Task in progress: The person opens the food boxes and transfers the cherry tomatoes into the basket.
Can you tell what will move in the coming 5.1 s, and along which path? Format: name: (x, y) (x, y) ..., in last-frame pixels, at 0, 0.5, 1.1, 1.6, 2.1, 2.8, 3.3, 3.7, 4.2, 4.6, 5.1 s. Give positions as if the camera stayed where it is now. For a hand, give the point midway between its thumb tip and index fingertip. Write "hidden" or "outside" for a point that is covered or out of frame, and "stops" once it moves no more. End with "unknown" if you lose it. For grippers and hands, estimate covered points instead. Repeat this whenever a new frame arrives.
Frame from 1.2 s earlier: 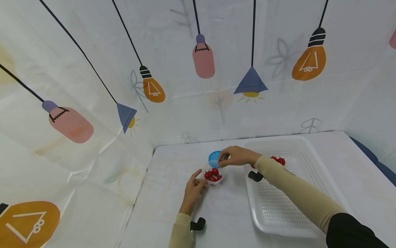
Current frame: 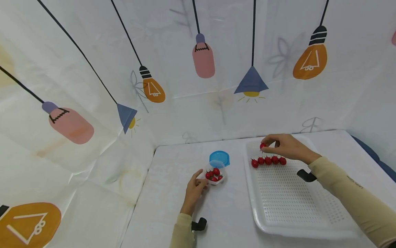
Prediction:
red cherry tomato: (263, 146) (280, 146) (286, 150) (288, 156) (288, 159) (289, 161) stops
right hand: (265, 149) (282, 149) (289, 153) (291, 159) (292, 162) (292, 161) (281, 152) (262, 152) (244, 156) (231, 158) (222, 154)

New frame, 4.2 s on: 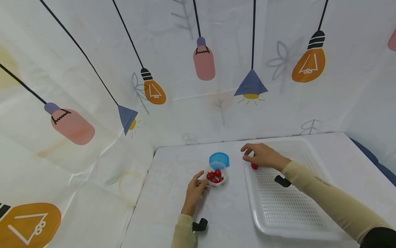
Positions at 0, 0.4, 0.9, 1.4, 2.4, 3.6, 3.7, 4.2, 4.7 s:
right hand: (244, 157) (231, 160) (222, 156) (218, 161) (216, 173) (217, 177) stops

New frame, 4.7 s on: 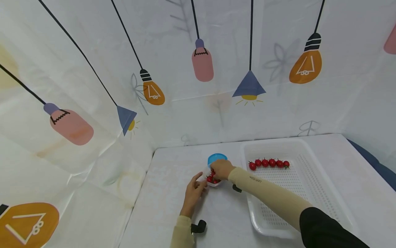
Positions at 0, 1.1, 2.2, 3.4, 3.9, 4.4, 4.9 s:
red cherry tomato: (213, 173) (211, 163) (243, 150) (254, 172) stops
right hand: (214, 178) (212, 166) (246, 153) (257, 176) (256, 176) (255, 164) (243, 156)

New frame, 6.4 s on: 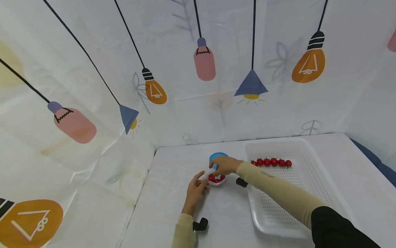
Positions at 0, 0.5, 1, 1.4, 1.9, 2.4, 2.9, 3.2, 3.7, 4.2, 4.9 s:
red cherry tomato: (211, 177) (211, 177) (212, 177) (212, 176) (211, 174) (212, 169) (219, 165) (225, 164) (237, 159) (258, 158) (263, 166)
right hand: (213, 174) (212, 182) (212, 183) (211, 182) (211, 178) (212, 174) (219, 170) (225, 168) (239, 163) (260, 163) (265, 170)

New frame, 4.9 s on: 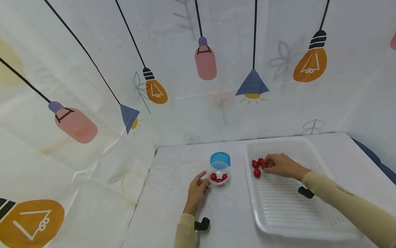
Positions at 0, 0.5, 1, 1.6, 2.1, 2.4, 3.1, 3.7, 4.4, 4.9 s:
right hand: (266, 170) (266, 177) (266, 176) (261, 167) (245, 161) (234, 163) (218, 160) (215, 170) (214, 179) (214, 181)

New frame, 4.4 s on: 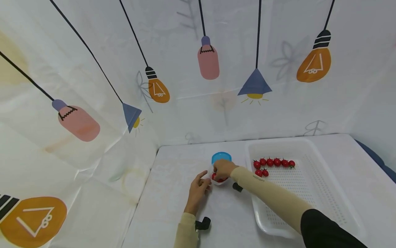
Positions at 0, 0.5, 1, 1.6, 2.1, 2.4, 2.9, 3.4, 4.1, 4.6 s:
red cherry tomato: (214, 176) (214, 177) (214, 176) (214, 176) (215, 175) (215, 172) (218, 165) (225, 160) (240, 157) (255, 159)
right hand: (215, 179) (215, 181) (215, 181) (214, 180) (215, 179) (215, 175) (217, 169) (225, 162) (241, 160) (257, 162)

